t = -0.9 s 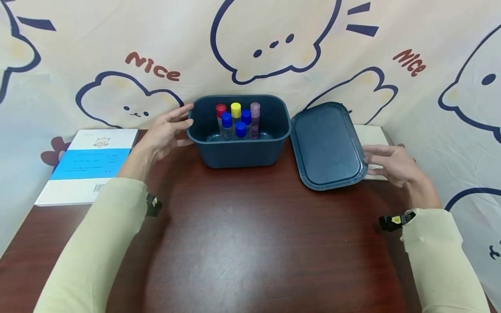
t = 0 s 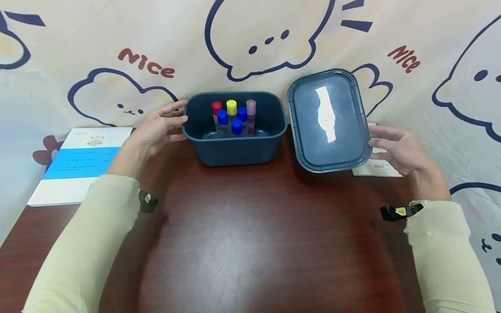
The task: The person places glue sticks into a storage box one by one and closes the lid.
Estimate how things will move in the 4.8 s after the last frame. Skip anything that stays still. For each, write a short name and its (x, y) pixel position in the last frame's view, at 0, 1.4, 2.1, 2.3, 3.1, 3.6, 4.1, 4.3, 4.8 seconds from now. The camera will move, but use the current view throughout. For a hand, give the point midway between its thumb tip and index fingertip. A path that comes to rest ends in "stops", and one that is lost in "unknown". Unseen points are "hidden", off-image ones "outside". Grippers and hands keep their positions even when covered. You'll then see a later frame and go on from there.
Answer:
dark blue plastic box lid: (329, 121) (308, 105) (309, 79) (310, 74) (298, 65) (296, 63) (297, 68) (297, 75) (289, 83)
left hand: (183, 107) (257, 71) (251, 58) (251, 55) (238, 37) (234, 40) (228, 44) (226, 50) (218, 64)
right hand: (359, 135) (347, 111) (356, 102) (358, 98) (354, 85) (351, 86) (346, 93) (346, 97) (340, 96)

